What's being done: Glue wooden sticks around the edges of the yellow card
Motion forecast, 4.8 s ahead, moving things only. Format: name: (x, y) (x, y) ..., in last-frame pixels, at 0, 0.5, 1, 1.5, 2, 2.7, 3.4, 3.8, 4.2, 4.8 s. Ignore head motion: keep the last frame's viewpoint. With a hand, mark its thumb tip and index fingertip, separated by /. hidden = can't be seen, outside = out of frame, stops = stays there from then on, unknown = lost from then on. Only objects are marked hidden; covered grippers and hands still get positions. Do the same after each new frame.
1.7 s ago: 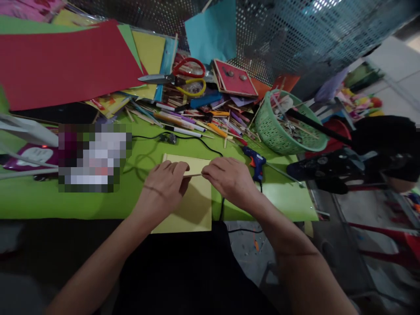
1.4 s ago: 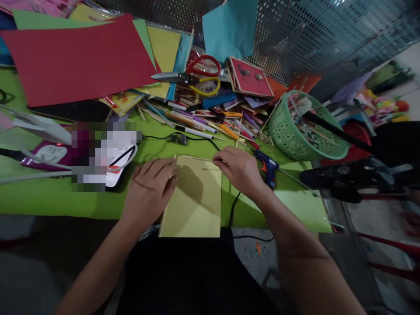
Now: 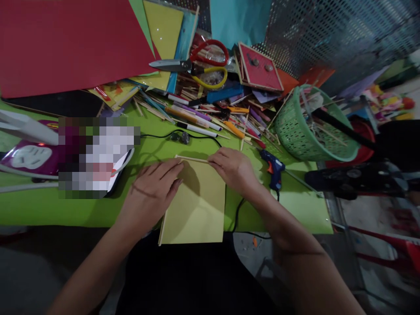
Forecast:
short wooden stick: (195, 159) (200, 160) stops
left hand: (179, 179)/(185, 166) (180, 178)/(187, 161) (180, 178)/(187, 163) (181, 178)/(188, 161) (183, 178)/(187, 161) (176, 172)/(180, 155) (180, 173)/(184, 159) (177, 171)/(177, 151) (173, 170)/(174, 150) (174, 172)/(173, 146)
right hand: (212, 160)/(209, 165) (212, 160)/(209, 164) (234, 153)/(227, 155) (229, 172)/(219, 166) (223, 174)/(215, 165) (225, 173)/(217, 161) (214, 176)/(207, 164) (228, 175)/(222, 162) (236, 203)/(232, 197) (240, 209)/(236, 204)

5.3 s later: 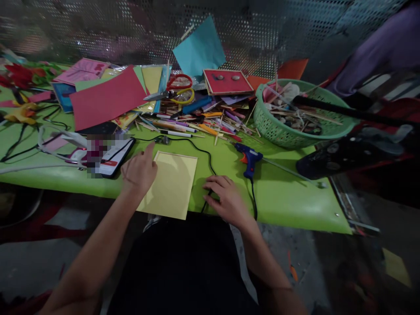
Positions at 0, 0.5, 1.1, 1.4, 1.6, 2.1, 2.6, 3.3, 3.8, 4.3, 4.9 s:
yellow card: (171, 185) (171, 184) (161, 179) (161, 186) (159, 188) (170, 186) (171, 193) (176, 186) (177, 184) (174, 184) (173, 184)
short wooden stick: (177, 155) (178, 153) (148, 150) (147, 157) (144, 158) (151, 163) (148, 166) (147, 167) (147, 168) (146, 164) hidden
left hand: (151, 162)/(151, 144) (149, 161)/(144, 143) (134, 174)/(124, 167) (132, 180)/(122, 174) (131, 181)/(121, 176) (140, 183)/(138, 180) (196, 166)/(200, 156) (167, 195)/(176, 181) (171, 196)/(177, 181) (159, 186)/(165, 171) (148, 173)/(154, 161)
right hand: (205, 195)/(202, 189) (205, 197)/(203, 190) (206, 196)/(204, 191) (205, 200)/(200, 189) (204, 201)/(197, 187) (206, 197)/(201, 183) (206, 196)/(201, 185) (216, 183)/(209, 174) (201, 138)/(198, 136) (208, 135)/(207, 135) (210, 164)/(206, 164)

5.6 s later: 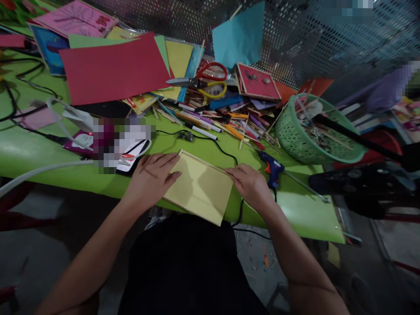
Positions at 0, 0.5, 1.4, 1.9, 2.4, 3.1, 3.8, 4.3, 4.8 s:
long wooden stick: (205, 163) (205, 162) (211, 163) (211, 162) (211, 163) (208, 153) (193, 134) (188, 124) (187, 123)
orange-handled cutting pliers: (230, 125) (230, 125) (230, 125) (230, 125) (230, 125) (230, 125) (230, 125) (231, 122) (251, 122)
left hand: (177, 171)/(180, 157) (180, 170)/(183, 155) (183, 167)/(186, 153) (184, 168)/(189, 152) (181, 165)/(187, 152) (233, 161)/(235, 159) (235, 134)/(232, 141) (229, 118)/(228, 127) (225, 112)/(223, 120)
right hand: (232, 175)/(224, 172) (231, 174)/(223, 172) (239, 176)/(236, 178) (239, 174)/(235, 176) (238, 175)/(236, 178) (250, 165)/(248, 170) (248, 125)/(245, 122) (231, 131)/(230, 112) (247, 125)/(243, 122)

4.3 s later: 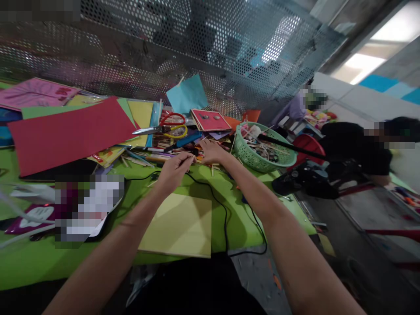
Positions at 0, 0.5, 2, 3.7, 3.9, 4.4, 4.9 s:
long wooden stick: (159, 170) (158, 170) (166, 168) (169, 170) (169, 171) (184, 154) (184, 160)
orange-handled cutting pliers: (199, 154) (214, 154) (202, 167) (206, 166) (206, 167) (210, 154) (201, 153)
left hand: (193, 158)/(195, 163) (189, 154)/(189, 160) (192, 161)/(191, 165) (195, 165)/(195, 173) (196, 166)/(197, 173) (183, 152)/(183, 160) (184, 163)/(188, 161)
right hand: (202, 162)/(197, 146) (211, 158)/(207, 155) (198, 176)/(196, 169) (203, 178)/(200, 171) (204, 178)/(201, 172) (205, 162)/(207, 148) (203, 152)/(194, 148)

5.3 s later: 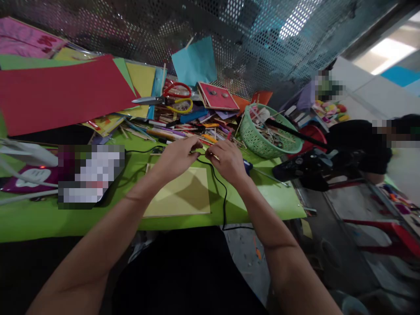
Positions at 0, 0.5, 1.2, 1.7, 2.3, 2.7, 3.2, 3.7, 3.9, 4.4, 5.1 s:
yellow card: (179, 192) (176, 192) (175, 192) (178, 190) (179, 190) (179, 192) (185, 197) (185, 198) (185, 198) (184, 197) (180, 201)
long wooden stick: (177, 155) (180, 171) (180, 169) (181, 168) (179, 168) (180, 158) stops
blue hot glue gun: (247, 166) (247, 166) (247, 166) (247, 166) (247, 166) (247, 166) (244, 167) (249, 169) (255, 170) (238, 164) (186, 169)
left hand: (195, 153)/(199, 149) (148, 191)/(154, 184) (155, 183)/(160, 169) (155, 180)/(158, 168) (155, 181)/(157, 167) (156, 184)/(159, 173) (161, 188)/(164, 177) (162, 191)/(165, 180) (160, 192)/(164, 183) (158, 197)/(163, 187) (158, 196)/(162, 189)
right hand: (208, 153)/(206, 157) (201, 170)/(198, 172) (199, 169)/(195, 172) (209, 165)/(206, 168) (205, 167)/(204, 170) (211, 156)/(208, 156) (248, 169)/(252, 175) (250, 176)/(254, 173) (256, 181)/(252, 177) (240, 169)/(225, 174) (179, 178)/(182, 182)

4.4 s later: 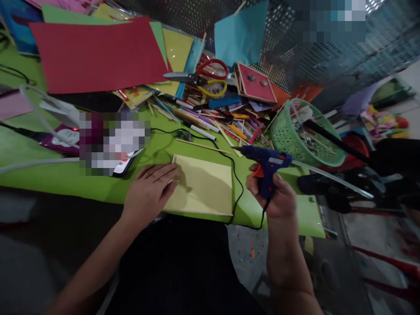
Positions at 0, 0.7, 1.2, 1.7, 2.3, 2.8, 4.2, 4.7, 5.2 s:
blue hot glue gun: (268, 164) (209, 158) (205, 159) (205, 159) (204, 158) (207, 159) (214, 162) (207, 159) (218, 162)
right hand: (271, 171)/(250, 172) (202, 166)/(201, 170) (197, 166)/(201, 174) (195, 167)/(201, 174) (196, 167)/(202, 174) (198, 168)/(203, 174) (205, 170)/(206, 173) (199, 168)/(200, 172) (211, 171)/(211, 176)

